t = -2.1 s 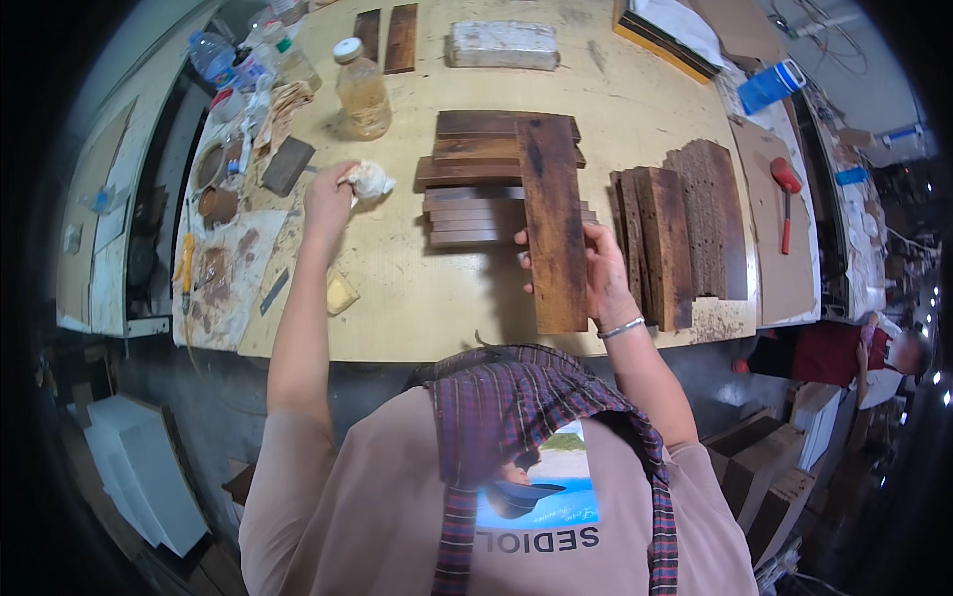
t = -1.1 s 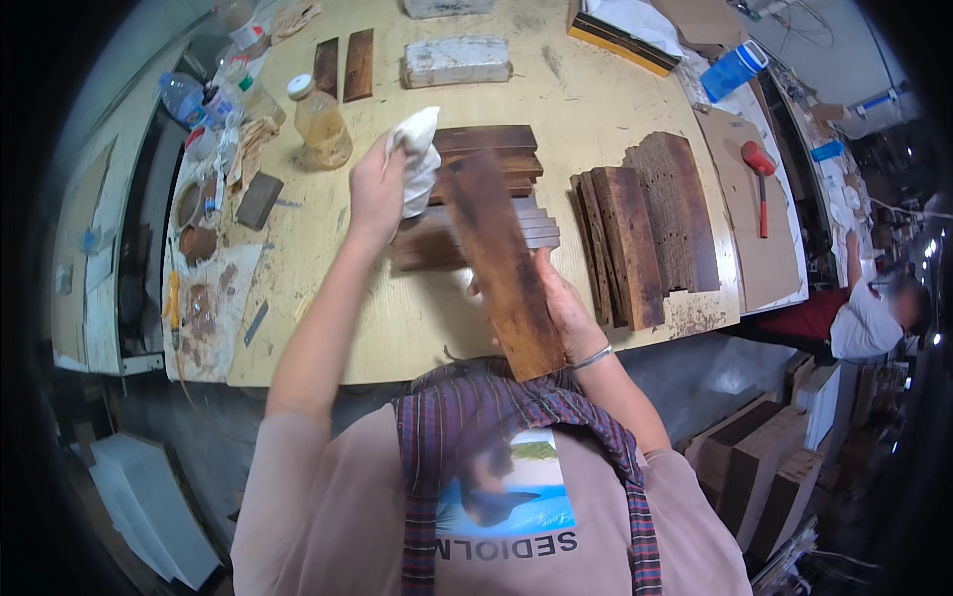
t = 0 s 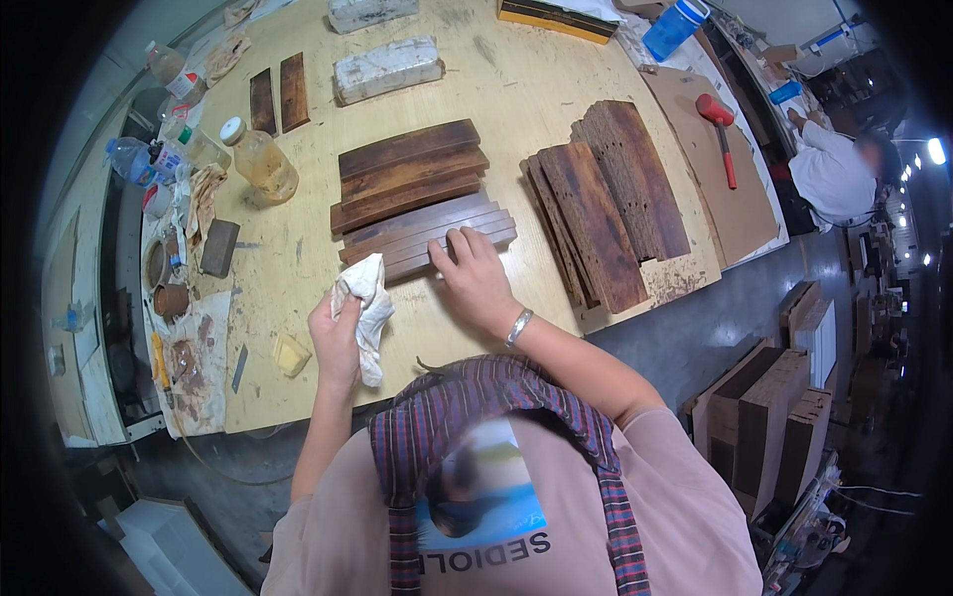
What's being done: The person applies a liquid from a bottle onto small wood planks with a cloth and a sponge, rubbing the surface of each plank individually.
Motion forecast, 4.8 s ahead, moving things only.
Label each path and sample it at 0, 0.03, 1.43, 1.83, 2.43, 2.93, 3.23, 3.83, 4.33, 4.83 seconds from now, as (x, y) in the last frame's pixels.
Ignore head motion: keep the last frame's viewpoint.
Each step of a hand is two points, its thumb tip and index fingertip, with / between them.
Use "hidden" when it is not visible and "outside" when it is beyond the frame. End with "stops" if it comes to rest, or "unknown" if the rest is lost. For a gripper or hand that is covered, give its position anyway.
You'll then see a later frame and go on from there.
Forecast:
white cloth: (365, 308) (365, 309) (417, 261) (345, 254) (290, 240) stops
yellow sponge: (290, 353) (290, 353) (290, 353) (292, 351) (293, 349) (473, 291) (479, 296) (455, 283) (392, 211) (345, 196)
dark wood plank: (424, 259) (424, 259) (477, 216) (463, 214) (435, 224) (477, 200) (482, 206) (468, 229) (443, 264) (440, 277)
left hand: (355, 293)/(363, 284) (354, 294)/(362, 285) (408, 297)/(434, 252) (323, 278)/(308, 242) (311, 353)/(279, 333) (449, 315)/(468, 275) (449, 319)/(475, 284) (454, 324)/(451, 264) (398, 234)/(393, 194) (351, 214)/(343, 176)
right hand: (445, 274)/(439, 245) (445, 274)/(439, 246) (496, 211)/(495, 200) (512, 194)/(498, 182) (491, 201)/(460, 196) (501, 173)/(486, 172) (507, 179)/(487, 178) (500, 195)/(462, 202) (481, 229)/(443, 247) (490, 257)/(456, 261)

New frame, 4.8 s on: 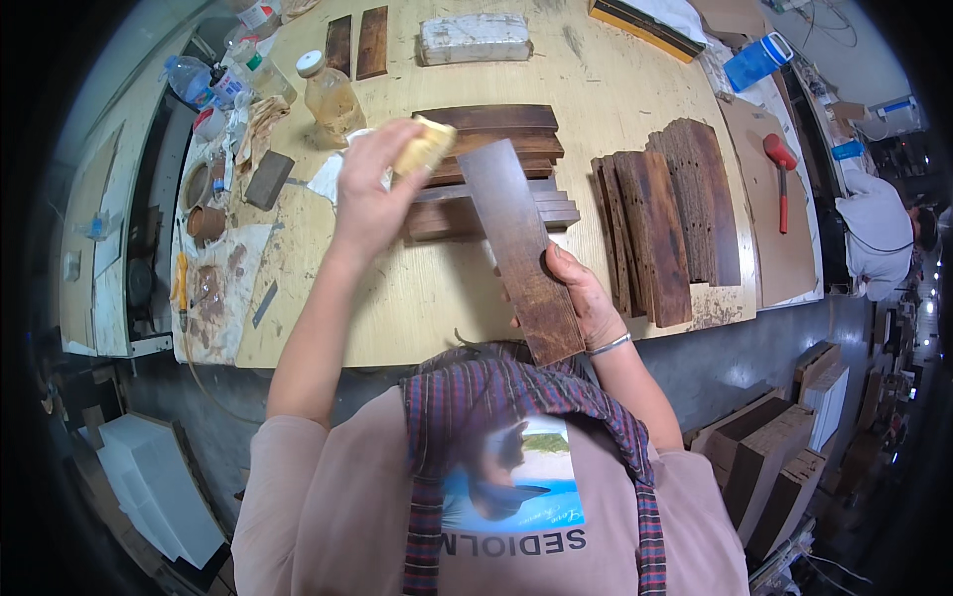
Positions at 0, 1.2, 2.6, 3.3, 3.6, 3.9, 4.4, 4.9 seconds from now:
white cloth: (331, 174) (331, 174) (331, 174) (331, 174) (331, 174) (331, 174) (375, 176) (505, 284)
yellow sponge: (424, 149) (572, 298) (487, 233) (461, 164) (312, 201) (289, 227) (260, 264) (260, 264)
dark wood plank: (520, 250) (546, 223) (588, 184) (522, 238) (533, 251) (527, 244) (539, 235) (579, 197)
left hand: (421, 170)/(422, 130) (552, 325)/(577, 279) (489, 257)/(488, 216) (462, 189)/(460, 145) (324, 213)/(310, 186) (291, 249)/(268, 226) (378, 174)/(379, 157) (505, 292)/(517, 260)
right hand: (554, 244)/(516, 241) (569, 192)/(522, 202) (633, 173)/(579, 157) (543, 203)/(490, 209) (557, 227)/(505, 236) (553, 219)/(504, 226) (562, 213)/(517, 219) (605, 180)/(556, 176)

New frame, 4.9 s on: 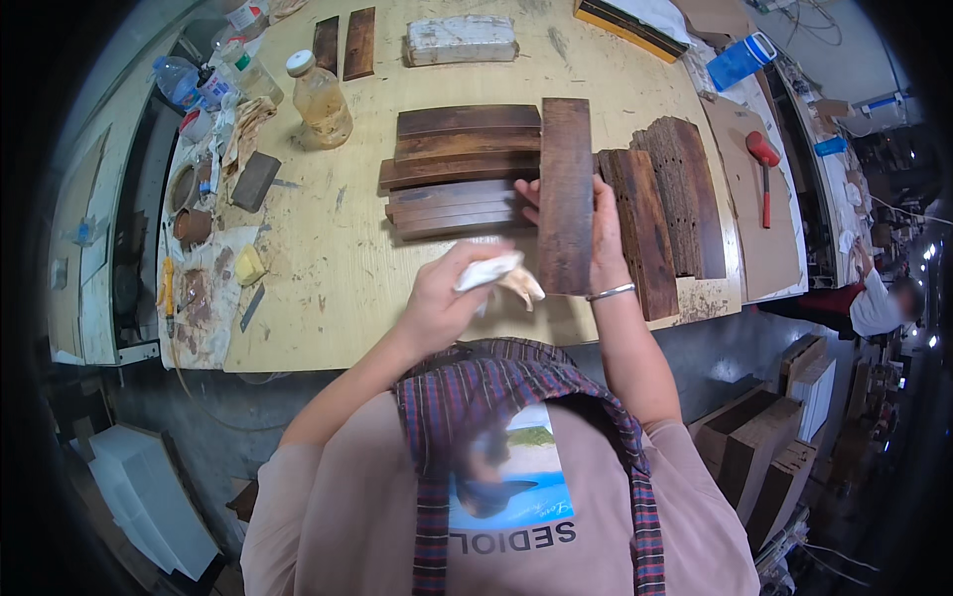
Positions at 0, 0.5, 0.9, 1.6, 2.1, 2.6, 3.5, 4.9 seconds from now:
white cloth: (497, 277) (481, 212) (449, 243) (442, 271) (408, 264) (481, 273) (413, 228) (381, 165)
dark wood plank: (566, 195) (510, 222) (619, 196) (655, 221) stops
dark wood plank: hidden hidden hidden (474, 226) (468, 228) (436, 247) (462, 242) (396, 321)
left hand: (494, 288)/(506, 256) (468, 208)/(477, 175) (448, 209)/(457, 200) (448, 241)/(455, 232) (405, 231)/(411, 220) (482, 253)/(493, 222) (429, 202)/(429, 183) (248, 266)/(243, 257)
right hand: (591, 177)/(543, 174) (521, 226)/(491, 195) (614, 241)/(637, 184) (513, 245)/(514, 228) (513, 232)/(510, 222) (503, 259)/(514, 255) (489, 251)/(487, 257) (416, 297)/(432, 307)

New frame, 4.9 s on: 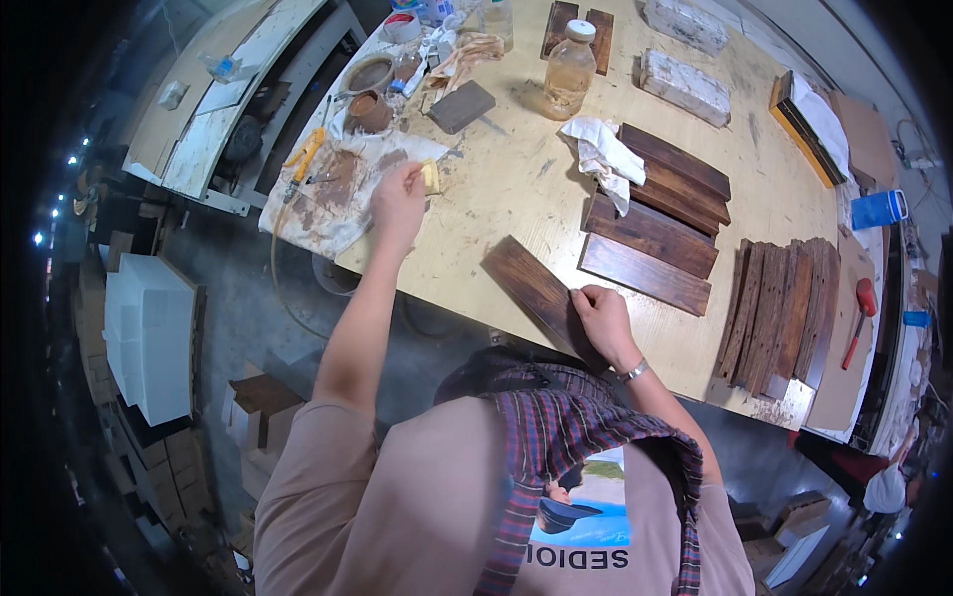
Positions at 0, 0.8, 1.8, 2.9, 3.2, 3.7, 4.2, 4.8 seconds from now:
yellow sponge: (430, 177) (430, 177) (430, 177) (432, 181) (597, 225) (604, 245) (624, 213) (651, 169)
dark wood plank: (546, 302) (534, 296) (540, 298) (599, 261) (600, 273) (617, 281) (642, 279) (651, 300)
gray sanding block: (462, 106) (578, 306) (507, 166) (565, 137) stops
left hand: (420, 178)/(418, 168) (563, 336)/(581, 294) (509, 183)/(494, 145) (441, 189)/(430, 166) (593, 241)/(590, 209) (593, 266)/(602, 227) (497, 219)/(494, 187) (620, 170)/(620, 137)
right hand: (574, 291)/(578, 306) (583, 362)/(608, 333) (583, 355)/(605, 331) (668, 267)/(672, 262) (649, 282)/(661, 272) (655, 292)/(665, 280) (709, 297)/(716, 285) (660, 331)/(654, 319)

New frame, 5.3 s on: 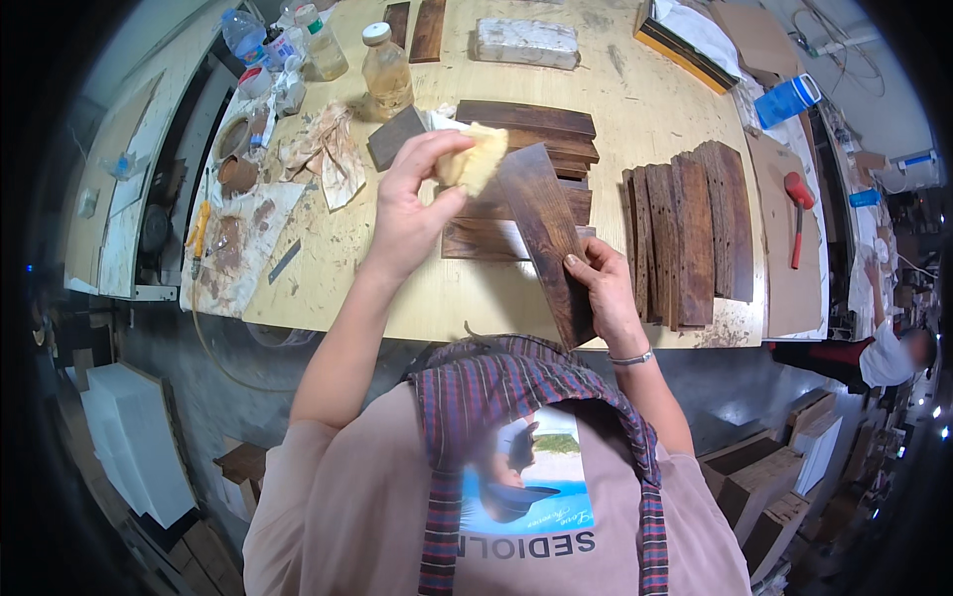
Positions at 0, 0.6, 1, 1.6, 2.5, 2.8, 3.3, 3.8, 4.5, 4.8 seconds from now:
yellow sponge: (472, 159) (552, 193) (500, 231) (540, 220) (554, 208) (556, 187) (484, 116) (579, 225) (508, 242) (546, 232)
dark wood plank: (551, 246) (570, 199) (592, 201) (569, 211) (587, 232) (563, 242) (555, 248) (593, 201) (610, 192) (609, 193)
left hand: (457, 189)/(469, 145) (522, 223)/(550, 193) (473, 258)/(491, 212) (512, 249)/(546, 221) (511, 236)/(552, 198) (526, 206)/(553, 177) (465, 144)/(477, 102) (545, 258)/(574, 215) (491, 271)/(508, 237) (521, 266)/(546, 233)
right hand: (564, 258)/(560, 254) (580, 208)/(581, 210) (609, 196)/(596, 191) (579, 214)/(572, 210) (590, 233)/(557, 238) (562, 234)/(522, 250) (551, 264)/(519, 284) (586, 204)/(556, 203) (633, 182)/(604, 180) (621, 180)/(605, 184)

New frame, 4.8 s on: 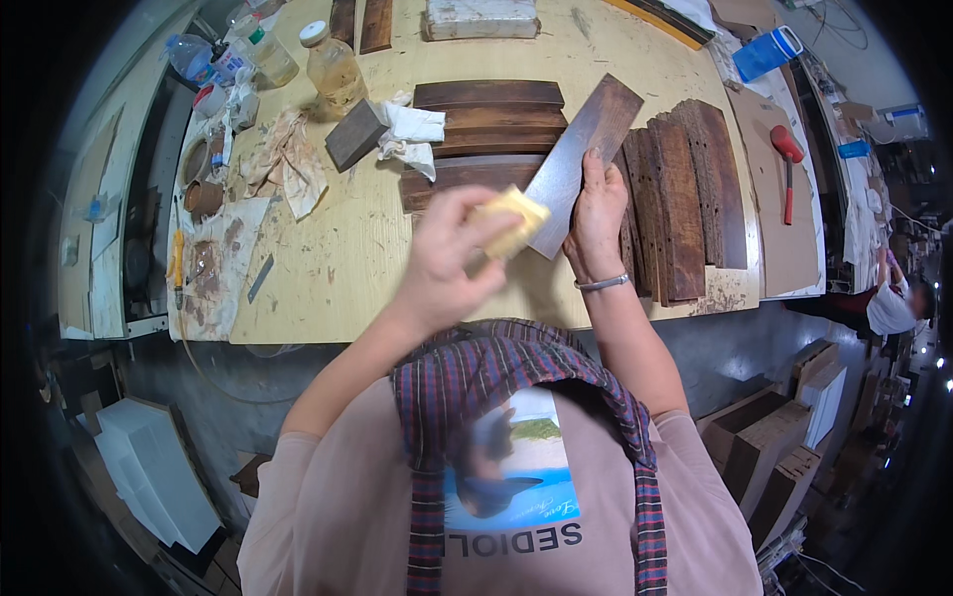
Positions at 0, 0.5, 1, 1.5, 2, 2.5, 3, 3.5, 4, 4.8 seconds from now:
yellow sponge: (509, 222) (522, 271) (449, 206) (469, 220) (428, 195) (465, 155) (433, 147) (448, 166) (553, 283) (475, 231)
dark wood plank: (581, 165) (576, 161) (554, 212) (546, 215) (544, 213) (539, 227) (548, 232) (558, 230) (569, 196) (682, 192)
left hand: (491, 258)/(512, 221) (489, 285)/(513, 238) (414, 222)/(444, 188) (443, 218)/(461, 191) (417, 205)/(430, 170) (462, 181)/(458, 127) (442, 172)/(428, 125) (459, 191)/(446, 143) (548, 314)/(562, 257) (472, 233)/(474, 210)
right hand: (592, 150)/(576, 156) (594, 147)/(580, 157) (532, 230)/(555, 196) (530, 227)/(542, 198) (524, 248)/(564, 198) (530, 271)/(560, 211) (576, 254)/(532, 226) (590, 225)/(539, 215) (602, 183)/(550, 170) (694, 200)/(693, 186)

